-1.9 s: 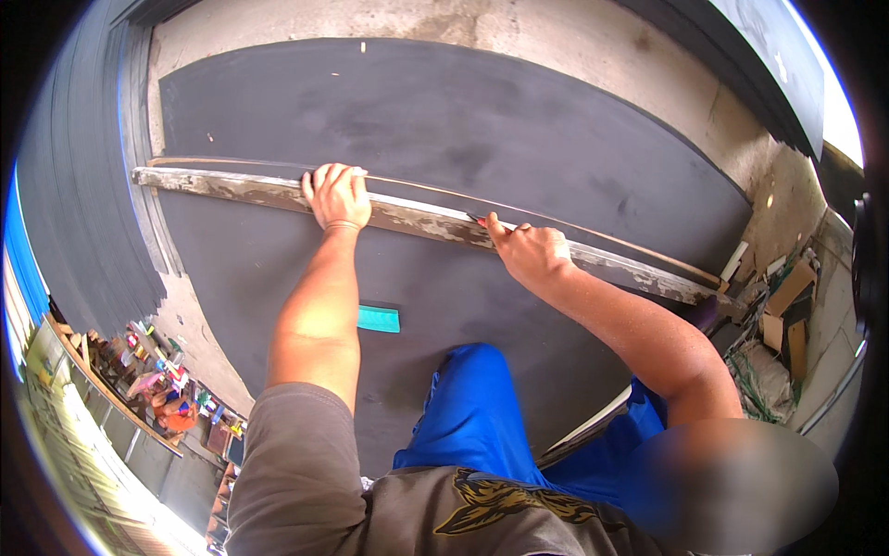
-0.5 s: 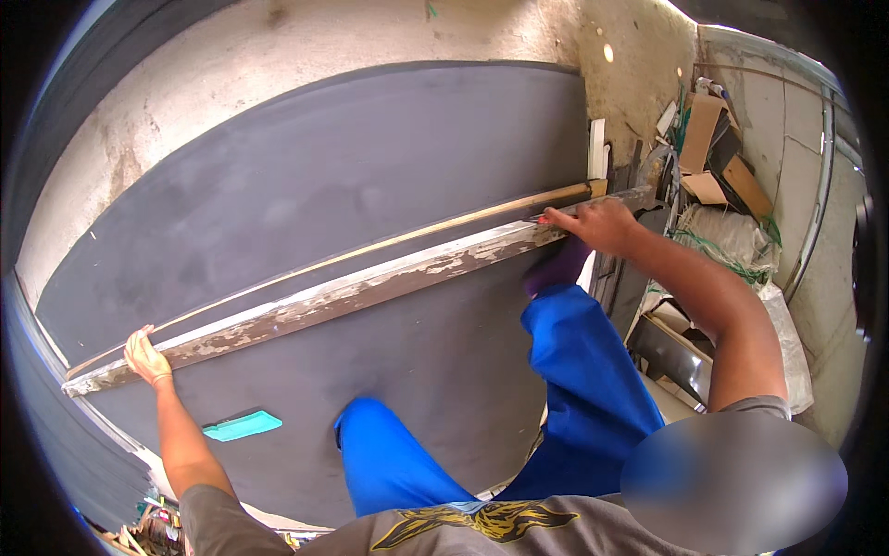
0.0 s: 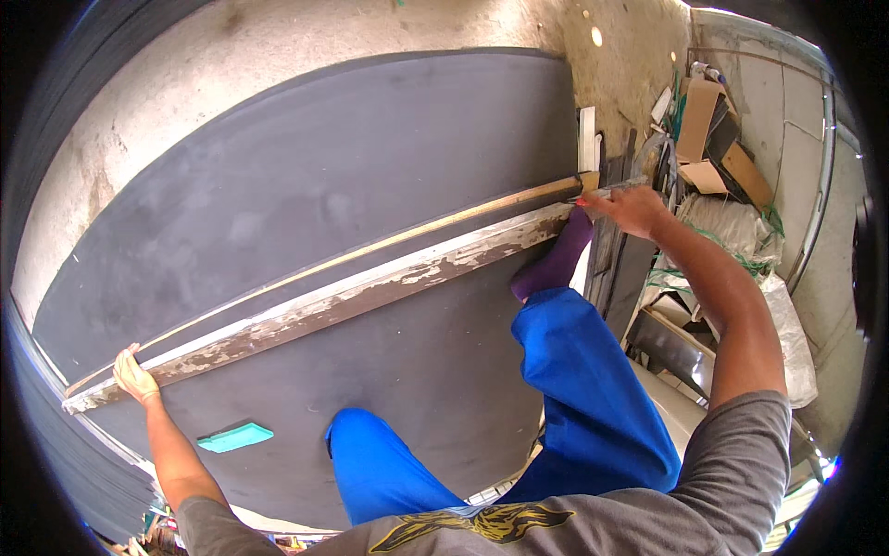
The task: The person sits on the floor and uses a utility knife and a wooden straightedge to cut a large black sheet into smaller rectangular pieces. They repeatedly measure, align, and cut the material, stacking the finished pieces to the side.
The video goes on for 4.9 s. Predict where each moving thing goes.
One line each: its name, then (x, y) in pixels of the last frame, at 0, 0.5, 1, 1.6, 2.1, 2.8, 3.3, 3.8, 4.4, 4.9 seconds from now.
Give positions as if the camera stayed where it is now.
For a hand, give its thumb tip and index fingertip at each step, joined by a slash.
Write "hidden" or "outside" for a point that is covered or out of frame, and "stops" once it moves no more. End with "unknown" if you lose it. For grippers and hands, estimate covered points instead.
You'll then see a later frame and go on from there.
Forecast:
red utility knife: (582, 203) (642, 183) (362, 213) (172, 308) (169, 301) (174, 305) (197, 312) (157, 363) (95, 385) (87, 398)
worn wooden straightedge: (333, 302) (333, 295) (257, 316) (200, 336) (196, 334) (183, 344) (186, 364) (160, 428) stops
large black foam sheet: (396, 361) (396, 361) (396, 361) (396, 361) (396, 361) (396, 361) (396, 361) (396, 361) (146, 399) (138, 412)
left hand: (125, 352)/(133, 347) (127, 350)/(134, 346) (142, 335)/(144, 331) (154, 330)/(150, 319) (150, 324)/(151, 316) (128, 339)/(119, 326) (149, 352)/(120, 346) (156, 374)/(136, 374) (76, 379)/(75, 378) (67, 404)/(74, 393)
right hand: (615, 213)/(585, 195) (661, 203)/(641, 178) (383, 228)/(384, 213) (188, 315)/(186, 303) (184, 312)/(182, 299) (188, 317)/(185, 306) (216, 325)/(217, 317) (166, 371)/(162, 358) (102, 389)/(97, 377) (93, 402)/(89, 392)

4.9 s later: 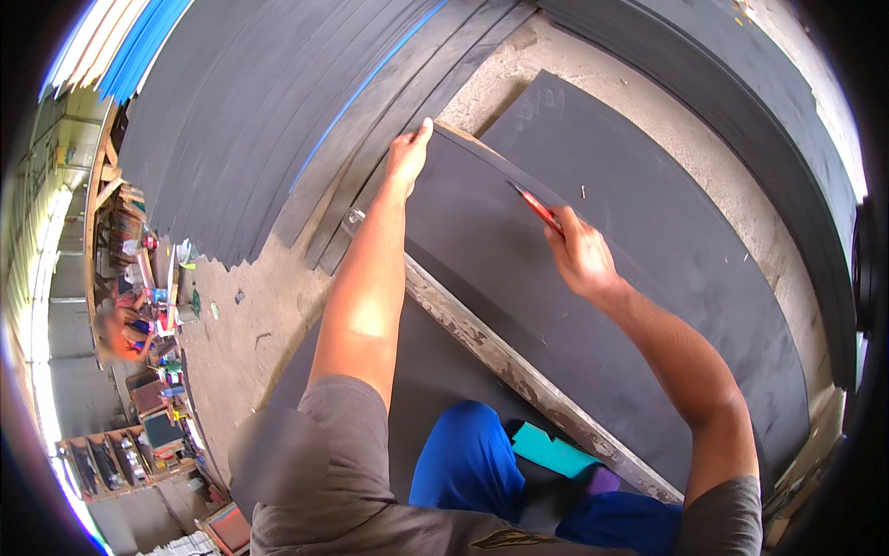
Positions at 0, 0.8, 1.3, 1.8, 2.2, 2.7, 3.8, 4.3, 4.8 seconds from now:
red utility knife: (538, 207) (452, 144) (491, 165) (442, 150) (443, 148) (509, 177) (531, 195) (620, 263) (576, 239)
large black foam sheet: (507, 306) (504, 297) (511, 304) (510, 302) (507, 301) (515, 307) (515, 320) (532, 328) (539, 332)
left hand: (428, 120)/(429, 136) (422, 133)/(431, 150) (421, 133)/(427, 148) (419, 136)/(429, 145) (417, 136)/(428, 154) (419, 139)/(429, 145) (427, 139)/(421, 145) (477, 176)/(456, 152) (532, 219)/(520, 197)
right hand: (551, 229)/(553, 217) (472, 164)/(473, 144) (527, 199)/(521, 174) (476, 179)/(473, 150) (481, 182)/(472, 147) (542, 214)/(536, 178) (564, 239)/(562, 202) (639, 300)/(640, 269) (604, 284)/(602, 244)

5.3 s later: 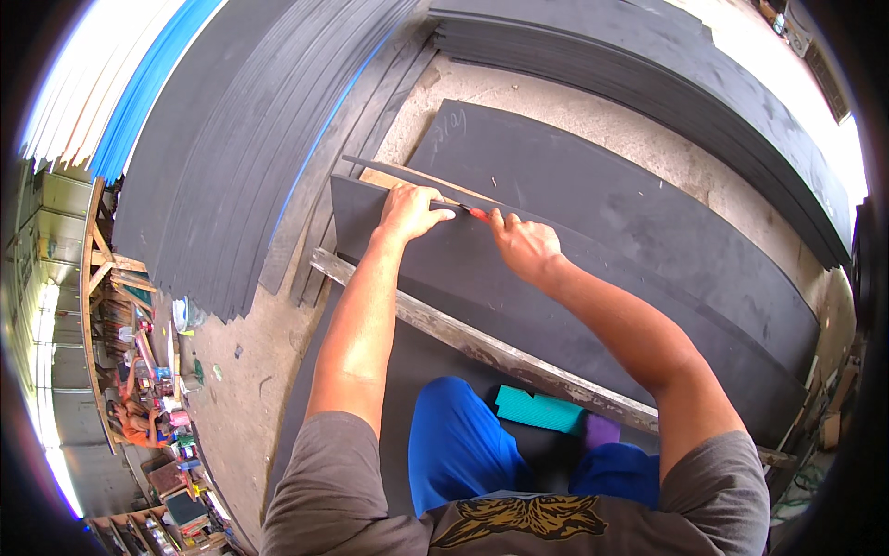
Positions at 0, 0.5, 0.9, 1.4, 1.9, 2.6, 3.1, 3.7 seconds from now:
red utility knife: (476, 213) (592, 257) (615, 271) (576, 258) (618, 273) (619, 286) (595, 273) (693, 314)
large black foam sheet: (486, 306) (506, 317) (546, 325) (542, 326) (549, 328) (560, 338) (553, 337) (575, 340)
left hand: (451, 216)/(440, 203) (454, 222)/(443, 203) (539, 250)/(523, 225) (535, 249)/(523, 228) (530, 250)/(518, 229) (546, 252)/(535, 234) (548, 256)/(537, 237) (567, 266)/(550, 241)
right hand: (511, 240)/(502, 212) (616, 282)/(615, 260) (639, 304)/(636, 276) (604, 290)/(599, 258) (638, 301)/(640, 282) (644, 317)/(640, 285) (621, 303)/(620, 276) (704, 338)/(707, 319)

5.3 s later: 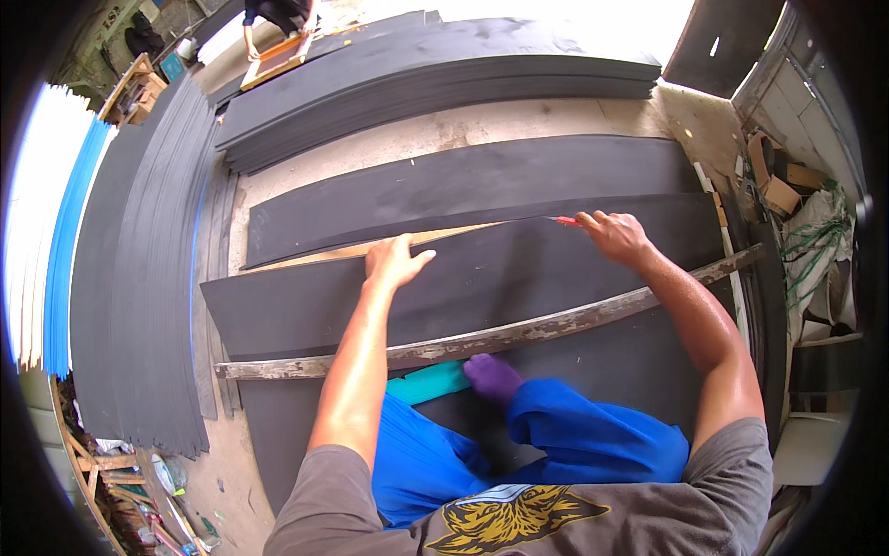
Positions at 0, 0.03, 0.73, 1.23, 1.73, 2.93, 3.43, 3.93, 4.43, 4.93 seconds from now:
red utility knife: (567, 221) (565, 222) (530, 227) (559, 222) (604, 210) (540, 231) (515, 214) (594, 198) (580, 204) (553, 219)
large black foam sheet: (451, 309) (455, 309) (466, 309) (465, 310) (482, 306) (515, 302) (543, 304) (543, 295) (533, 295) (523, 298)
left hand: (436, 255)/(413, 243) (444, 254)/(420, 241) (480, 252)/(465, 238) (478, 253)/(464, 241) (487, 244)/(461, 235) (510, 254)/(488, 258) (503, 249)/(477, 247) (514, 244)/(484, 235) (520, 239)/(498, 231) (523, 238)/(501, 229)
right hand: (593, 231)/(583, 217) (594, 232)/(585, 217) (560, 239)/(549, 224) (585, 235)/(580, 222) (617, 218)/(621, 212) (557, 232)/(555, 225) (533, 219)/(533, 215) (605, 200)/(604, 197) (600, 206)/(598, 198) (581, 227)/(576, 218)

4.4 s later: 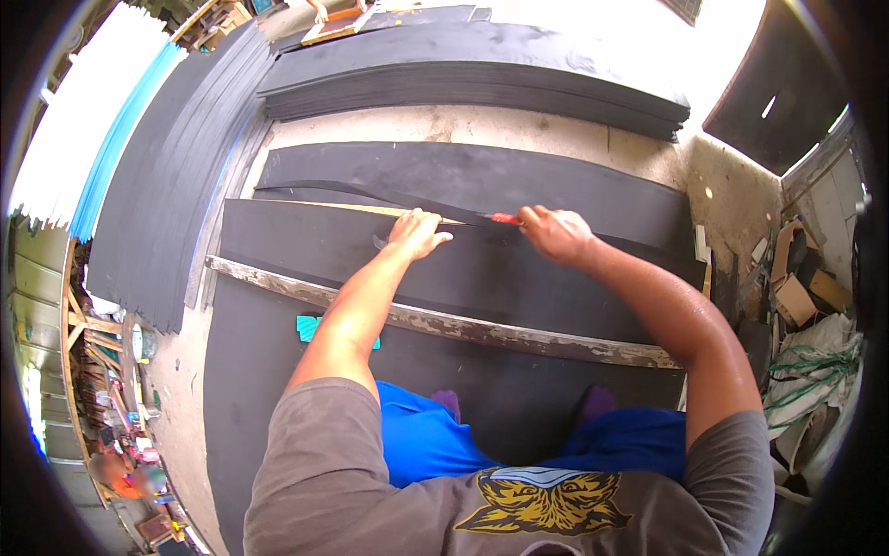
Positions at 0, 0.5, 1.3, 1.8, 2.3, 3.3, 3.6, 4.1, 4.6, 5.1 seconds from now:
red utility knife: (504, 218) (479, 226) (560, 236) (547, 240) (552, 237) (574, 244) (573, 244) (573, 242) (661, 261) (629, 258)
large black foam sheet: (447, 292) (436, 291) (445, 293) (466, 295) (468, 295) (486, 300) (483, 299) (482, 299) (497, 300) (532, 310)
left hand: (450, 236)/(435, 223) (452, 236)/(438, 222) (454, 237)/(443, 215) (499, 247)/(487, 229) (495, 245)/(486, 228) (520, 249)/(508, 231) (521, 249)/(509, 231) (522, 250)/(510, 232) (521, 248)/(509, 230) (584, 261)/(571, 244)
right hand: (525, 227)/(530, 219) (506, 242)/(505, 232) (583, 248)/(583, 241) (575, 256)/(566, 236) (578, 256)/(569, 236) (600, 261)/(587, 238) (600, 260)/(587, 237) (599, 259)/(593, 244) (678, 272)/(673, 260) (645, 273)/(642, 260)

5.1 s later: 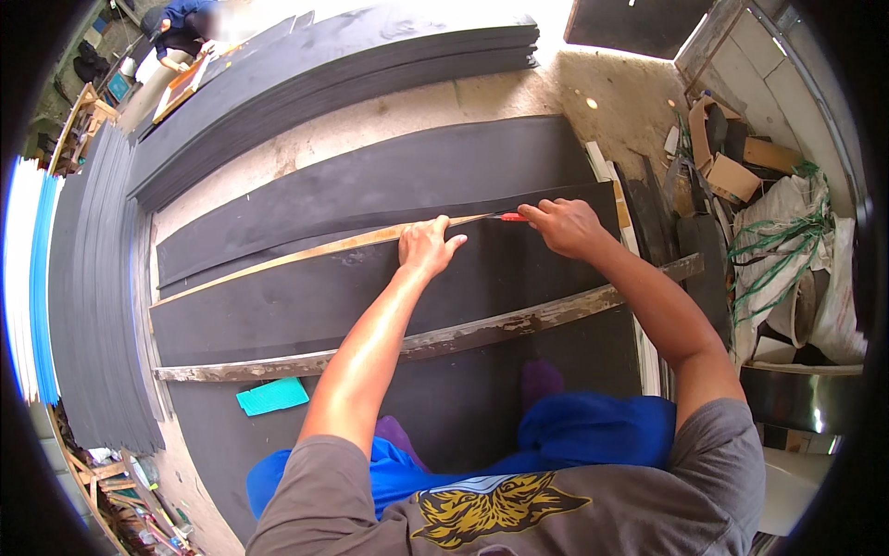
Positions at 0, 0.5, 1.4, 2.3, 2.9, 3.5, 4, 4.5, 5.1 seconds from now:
red utility knife: (511, 217) (517, 213) (603, 207) (597, 206) (620, 209) (625, 201) (645, 203) (476, 259) (436, 292)
large black foam sheet: (431, 309) (433, 309) (471, 302) (493, 299) (505, 300) (512, 299) (504, 299) (384, 337) (384, 337)
thin black foam strip: (382, 220) (382, 220) (382, 220) (382, 220) (382, 220) (382, 220) (382, 220) (382, 220) (287, 232)
left hand: (466, 237)/(446, 225) (466, 242)/(447, 229) (526, 229)/(504, 214) (533, 230)/(521, 217) (556, 225)/(536, 215) (556, 227)/(537, 218) (539, 232)/(526, 208) (376, 289)/(371, 244) (342, 286)/(322, 252)
right hand: (536, 224)/(528, 212) (548, 220)/(539, 209) (627, 218)/(619, 201) (626, 219)/(616, 202) (643, 218)/(636, 205) (650, 208)/(643, 201) (657, 213)/(659, 205) (497, 270)/(498, 254) (416, 218)/(416, 199)

